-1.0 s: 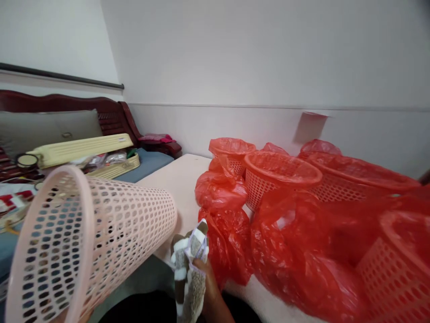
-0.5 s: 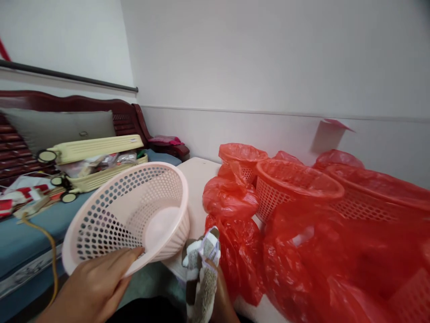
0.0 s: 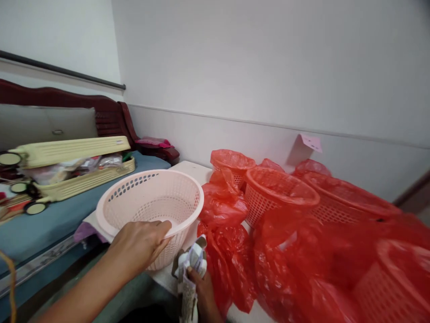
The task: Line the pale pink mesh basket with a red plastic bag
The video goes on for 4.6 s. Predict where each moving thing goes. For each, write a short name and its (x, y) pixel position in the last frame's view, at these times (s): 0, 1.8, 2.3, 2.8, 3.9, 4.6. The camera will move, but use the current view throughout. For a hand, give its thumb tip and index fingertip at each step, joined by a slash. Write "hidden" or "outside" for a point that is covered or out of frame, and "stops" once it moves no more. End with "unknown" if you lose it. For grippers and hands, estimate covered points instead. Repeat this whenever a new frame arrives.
pale pink mesh basket: (153, 214) (151, 207) (152, 206) (151, 206) (135, 218) (134, 226)
brown and white striped cloth: (190, 276) (203, 262) stops
puffy red plastic bag: (222, 203) (218, 201) (217, 202) (217, 204) hidden (150, 189)
left hand: (170, 234)/(164, 239) (174, 230)/(171, 233) (175, 230)/(173, 230) stops
right hand: (189, 264)/(187, 260) (214, 200)/(217, 202) unknown

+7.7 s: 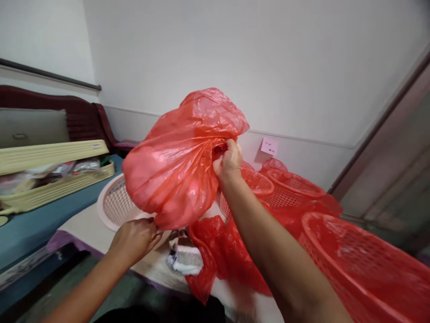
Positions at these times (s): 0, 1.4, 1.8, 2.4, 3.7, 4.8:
pale pink mesh basket: (124, 206) (137, 203) (124, 209) (121, 209) (117, 207) (112, 214)
puffy red plastic bag: (181, 161) (202, 164) hidden hidden (195, 197) (195, 197)
crumpled red plastic bag: (212, 251) (212, 251) (212, 251) (212, 251) (207, 255) (219, 237)
left hand: (163, 230)/(156, 234) (158, 217)/(151, 217) (141, 211)/(135, 207) (140, 219)/(134, 221) (140, 222)/(133, 224) (134, 230)/(126, 232)
right hand: (220, 141)/(223, 136) (233, 151)/(232, 151) unknown

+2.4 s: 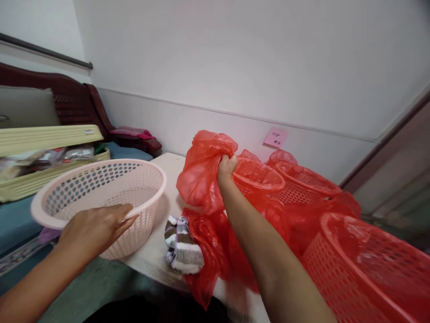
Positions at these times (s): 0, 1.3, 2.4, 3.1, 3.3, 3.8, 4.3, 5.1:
pale pink mesh basket: (107, 205) (103, 203) (100, 209) (120, 201) (112, 205) (107, 233) stops
crumpled red plastic bag: (208, 251) (208, 255) (226, 252) (222, 184) (192, 169) hidden (12, 175) (10, 224)
left hand: (132, 216)/(125, 218) (132, 220)/(124, 221) (123, 232)/(114, 232) (128, 231)/(124, 227) (137, 224)/(133, 215) (120, 204)/(127, 186) (65, 199)/(68, 183) (70, 198)/(104, 199)

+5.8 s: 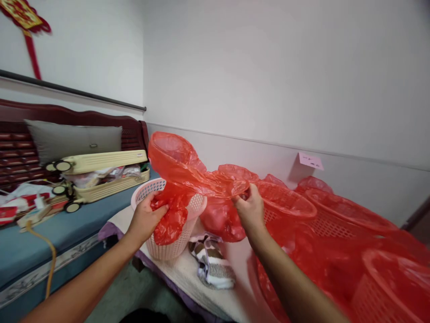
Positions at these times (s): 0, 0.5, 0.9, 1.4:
crumpled red plastic bag: (185, 184) (194, 178) (189, 177) (184, 196)
left hand: (173, 205)/(167, 195) (177, 204)/(175, 191) (173, 201)/(172, 185) (168, 203)/(167, 199)
right hand: (233, 191)/(239, 183) (238, 180)/(246, 172) (232, 189)/(228, 179) (221, 207)/(213, 205)

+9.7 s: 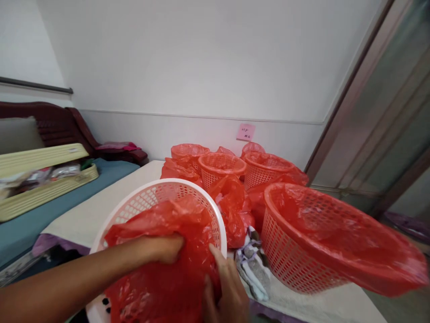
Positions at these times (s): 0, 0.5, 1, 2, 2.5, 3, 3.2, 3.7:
pale pink mesh basket: (161, 247) (158, 247) (143, 236) (125, 243) stops
crumpled red plastic bag: (168, 260) (167, 249) (165, 222) (164, 232) (164, 233) (163, 235) (166, 232) (175, 225)
right hand: (212, 276)/(211, 246) (217, 249)/(212, 226) (212, 220)/(205, 205) (179, 197)/(174, 195) (182, 171)/(182, 175) (165, 187)/(169, 189) (178, 178)/(181, 178) (190, 186)/(190, 187)

